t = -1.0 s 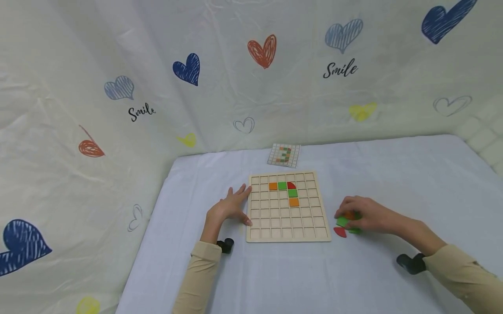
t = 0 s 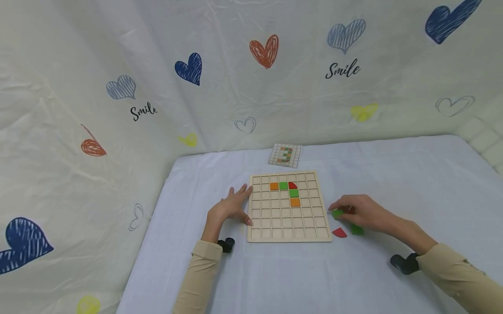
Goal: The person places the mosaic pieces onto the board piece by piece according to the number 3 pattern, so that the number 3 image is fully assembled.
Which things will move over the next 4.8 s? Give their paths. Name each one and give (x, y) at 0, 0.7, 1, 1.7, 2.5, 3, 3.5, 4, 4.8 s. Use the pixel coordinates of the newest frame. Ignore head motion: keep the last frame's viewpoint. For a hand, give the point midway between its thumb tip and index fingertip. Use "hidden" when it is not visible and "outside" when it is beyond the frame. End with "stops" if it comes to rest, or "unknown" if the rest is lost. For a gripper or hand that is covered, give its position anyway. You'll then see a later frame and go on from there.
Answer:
green square tile: (337, 214) (328, 210) (320, 208) (302, 201) (287, 202) stops
right hand: (342, 216) (336, 209) (329, 208) (311, 202) (295, 202) (293, 203) (294, 203) (300, 203) (325, 210)

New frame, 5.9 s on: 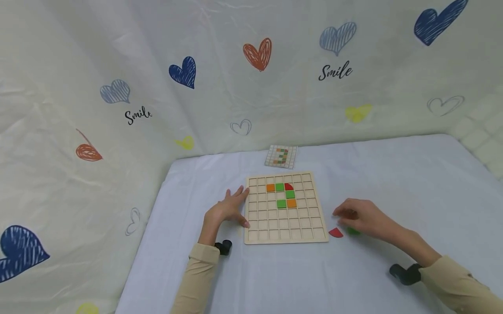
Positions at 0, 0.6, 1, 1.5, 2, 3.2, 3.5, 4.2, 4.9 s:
green square tile: (353, 231) (352, 230) (353, 228) (352, 227) (348, 225) (332, 216) (328, 215) (317, 211) (308, 212)
right hand: (344, 221) (353, 229) (355, 232) (356, 231) (353, 225) (342, 216) (339, 215) (327, 213) (317, 213)

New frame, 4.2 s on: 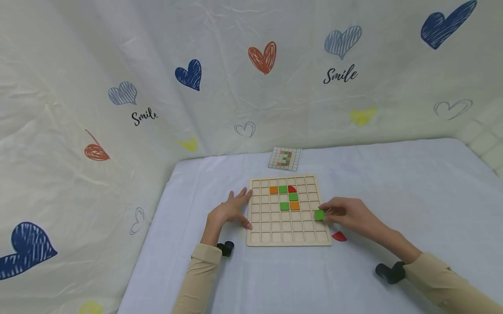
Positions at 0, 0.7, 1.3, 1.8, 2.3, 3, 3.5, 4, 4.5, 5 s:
green square tile: (320, 215) (311, 215) (300, 215) (296, 216) stops
right hand: (330, 217) (320, 216) (308, 216) (304, 216) (304, 217) (324, 217) (343, 218) (355, 220) stops

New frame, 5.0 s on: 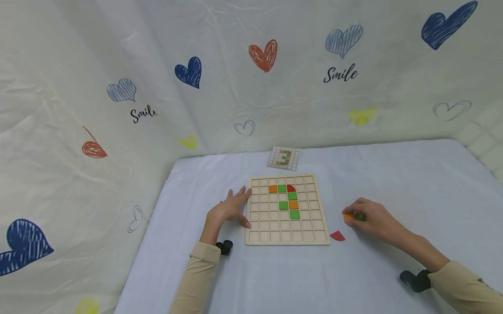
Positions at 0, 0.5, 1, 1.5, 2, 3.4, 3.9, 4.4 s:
red quarter-circle tile: (337, 235) (337, 235) (336, 235) (336, 231) (322, 224) (295, 225) stops
right hand: (353, 220) (347, 227) (345, 238) (344, 233) (331, 226) (301, 225) (301, 225) (306, 221)

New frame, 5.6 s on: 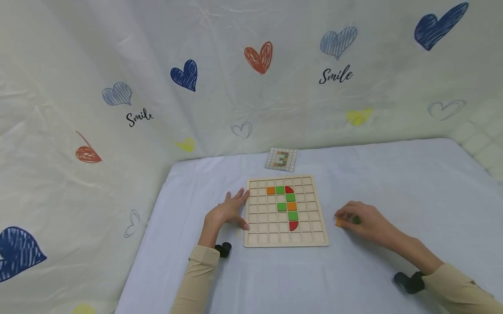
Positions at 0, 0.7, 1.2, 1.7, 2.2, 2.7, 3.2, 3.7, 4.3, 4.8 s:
green square tile: (357, 220) (359, 220) (356, 221) (353, 219) (346, 214) (330, 215) (317, 215) (298, 220) (285, 224) (283, 226)
right hand: (345, 223) (360, 224) (360, 223) (358, 221) (354, 213) (339, 217) (325, 217) (306, 222) (292, 226) (290, 227)

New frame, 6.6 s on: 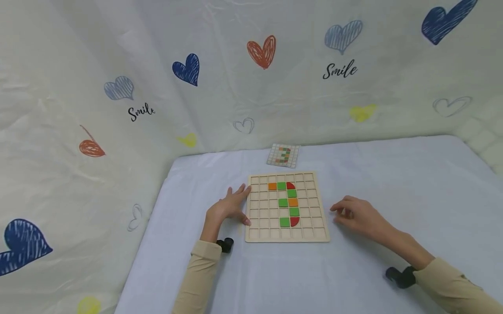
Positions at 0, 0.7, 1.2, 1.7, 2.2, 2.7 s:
orange square tile: hidden (341, 217) (338, 218) (328, 220) (319, 218) (302, 216)
right hand: (341, 217) (344, 220) (343, 220) (335, 219) (326, 218) (312, 218)

